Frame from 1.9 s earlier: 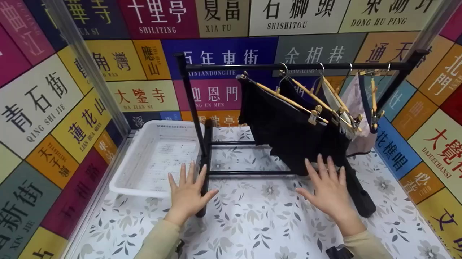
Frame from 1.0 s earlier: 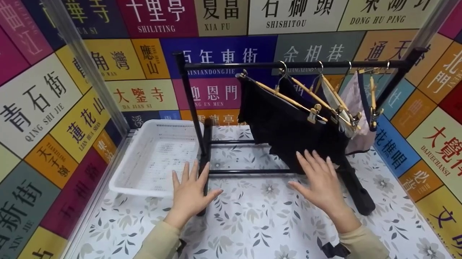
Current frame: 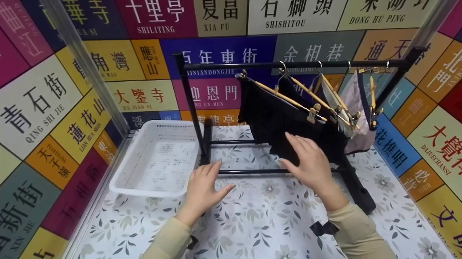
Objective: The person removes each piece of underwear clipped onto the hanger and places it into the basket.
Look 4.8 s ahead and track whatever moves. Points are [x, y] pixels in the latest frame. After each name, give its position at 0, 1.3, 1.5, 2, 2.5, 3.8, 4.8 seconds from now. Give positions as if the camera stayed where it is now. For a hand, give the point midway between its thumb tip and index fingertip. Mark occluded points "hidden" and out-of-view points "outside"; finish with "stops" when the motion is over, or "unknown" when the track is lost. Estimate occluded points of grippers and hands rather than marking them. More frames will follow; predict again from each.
left hand: [232, 168] [251, 165] [253, 165] [259, 163] [263, 160] [257, 134] [240, 115]
right hand: [287, 144] [283, 113] [285, 109] [294, 101] [300, 100] [311, 103] [317, 101]

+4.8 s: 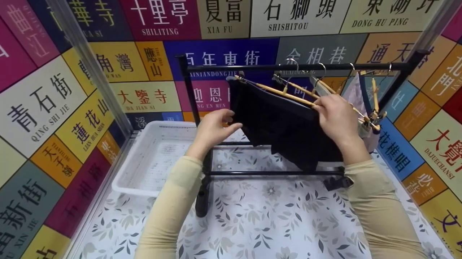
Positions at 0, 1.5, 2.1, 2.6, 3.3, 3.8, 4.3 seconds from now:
black underwear with gray waistband: [283, 128] [267, 158] [264, 164] [260, 168] [256, 174] [255, 177] [253, 179]
wooden clip hanger: [284, 94] [270, 133] [266, 140] [262, 146] [257, 153] [256, 157] [254, 161]
left hand: [242, 116] [230, 120] [227, 129] [224, 137] [220, 146] [218, 151] [217, 156]
right hand: [319, 103] [307, 136] [302, 141] [297, 145] [291, 151] [288, 154] [286, 157]

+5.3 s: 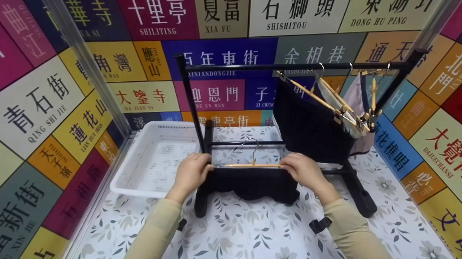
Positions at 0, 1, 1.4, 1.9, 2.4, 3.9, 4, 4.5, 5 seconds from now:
wooden clip hanger: [253, 165] [253, 166] [252, 167] [252, 168] [251, 168] [248, 172] stops
left hand: [217, 160] [219, 159] [217, 160] [220, 156] [231, 159] [232, 166] stops

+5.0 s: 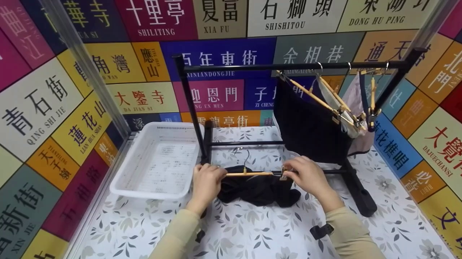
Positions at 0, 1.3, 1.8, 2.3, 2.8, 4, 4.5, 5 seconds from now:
wooden clip hanger: [245, 173] [243, 164] [242, 164] [243, 165] [244, 166] [248, 171] stops
left hand: [230, 169] [226, 160] [225, 161] [227, 162] [228, 163] [232, 167] stops
right hand: [288, 167] [287, 156] [286, 156] [286, 158] [286, 158] [272, 164] [271, 167] [272, 169]

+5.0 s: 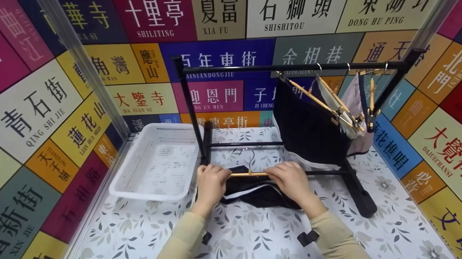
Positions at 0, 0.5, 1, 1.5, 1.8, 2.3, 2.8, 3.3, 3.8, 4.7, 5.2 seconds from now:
wooden clip hanger: [250, 174] [253, 175] [261, 174] [270, 174] [274, 172] stops
left hand: [234, 169] [238, 169] [244, 171] [249, 179] [252, 181] [256, 183] [259, 184] [260, 188] [260, 190] [256, 194] [254, 194]
right hand: [271, 170] [274, 171] [283, 172] [292, 174] [296, 175] stops

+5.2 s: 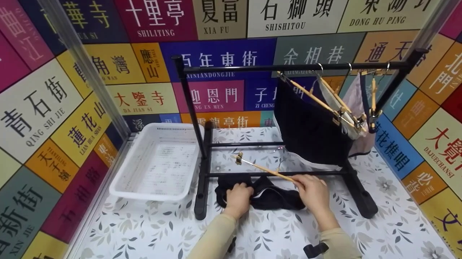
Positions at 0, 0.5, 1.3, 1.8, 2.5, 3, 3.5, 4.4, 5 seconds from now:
black underwear with gray waistband: [260, 194] [260, 194] [257, 194] [249, 190] [220, 178] [205, 165] [185, 153] [157, 157] [167, 170]
wooden clip hanger: [277, 174] [276, 175] [278, 174] [280, 171] [283, 167] [283, 168] [282, 168] [283, 166] [280, 159]
left hand: [254, 194] [252, 194] [250, 188] [238, 175] [222, 153] [203, 137] [177, 122] [148, 127] [159, 145]
right hand: [296, 176] [296, 177] [298, 177] [300, 174] [303, 171] [303, 171] [303, 171] [303, 168] [302, 162]

